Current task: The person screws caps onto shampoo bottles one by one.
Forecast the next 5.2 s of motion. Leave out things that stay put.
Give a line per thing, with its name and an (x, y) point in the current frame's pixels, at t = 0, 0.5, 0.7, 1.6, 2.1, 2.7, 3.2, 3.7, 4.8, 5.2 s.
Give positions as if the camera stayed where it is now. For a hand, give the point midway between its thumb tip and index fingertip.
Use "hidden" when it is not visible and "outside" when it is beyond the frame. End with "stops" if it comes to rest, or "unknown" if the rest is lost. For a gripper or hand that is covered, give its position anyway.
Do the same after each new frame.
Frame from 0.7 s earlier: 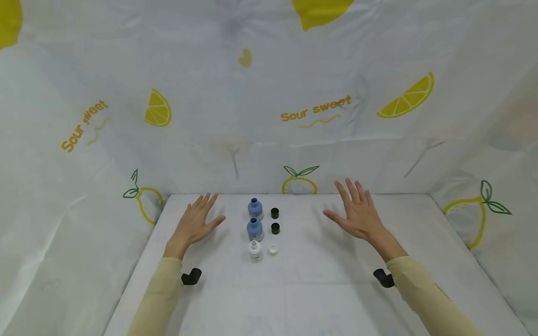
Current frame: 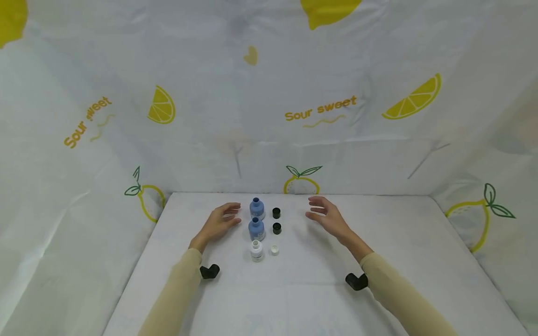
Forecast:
black bottle cap: (277, 213) (277, 213) (277, 213) (277, 213) (276, 212) (277, 212) (281, 202) (273, 197) (268, 191) (267, 194)
left hand: (246, 213) (257, 212) (260, 212) (260, 211) (258, 208) (256, 210) (257, 208) stops
right hand: (314, 207) (303, 213) (300, 214) (291, 213) (285, 213) (284, 213) (287, 204) (278, 199) (273, 192) (269, 195)

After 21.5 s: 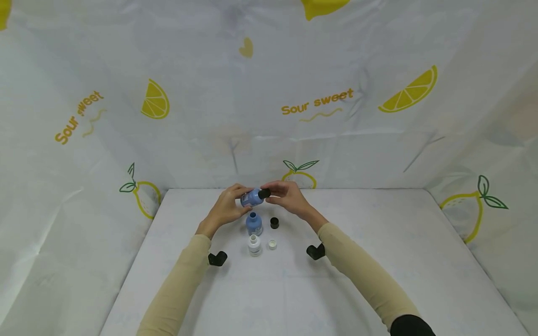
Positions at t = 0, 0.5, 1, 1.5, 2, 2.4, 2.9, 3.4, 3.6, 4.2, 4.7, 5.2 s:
black bottle cap: (265, 193) (264, 193) (262, 192) (251, 188) (250, 194) stops
blue shampoo bottle: (254, 224) (254, 224) (254, 224) (254, 224) (254, 224) (254, 224) (254, 224) (254, 224) (254, 224) (254, 223) (247, 214) (247, 208)
left hand: (258, 200) (258, 201) (258, 200) (257, 202) (255, 205) (254, 206) (245, 217) (256, 227) (258, 227) (258, 226) (252, 218) (250, 213)
right hand: (270, 195) (269, 195) (270, 193) (278, 194) (283, 196) (284, 196) (284, 201) (284, 214) (284, 218) (281, 224) stops

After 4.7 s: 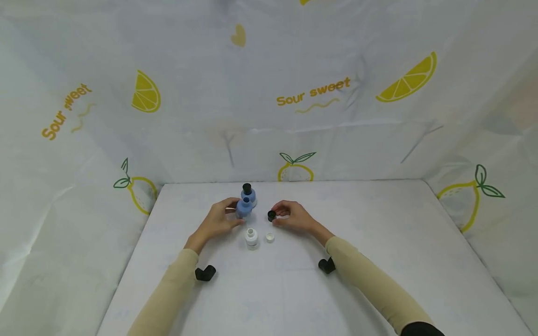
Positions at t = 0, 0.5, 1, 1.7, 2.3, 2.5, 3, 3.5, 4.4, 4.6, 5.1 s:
black bottle cap: (272, 216) (271, 215) (268, 205) (262, 200) (263, 195) (262, 194) stops
right hand: (279, 217) (278, 218) (273, 208) (266, 202) (267, 197) (266, 196) stops

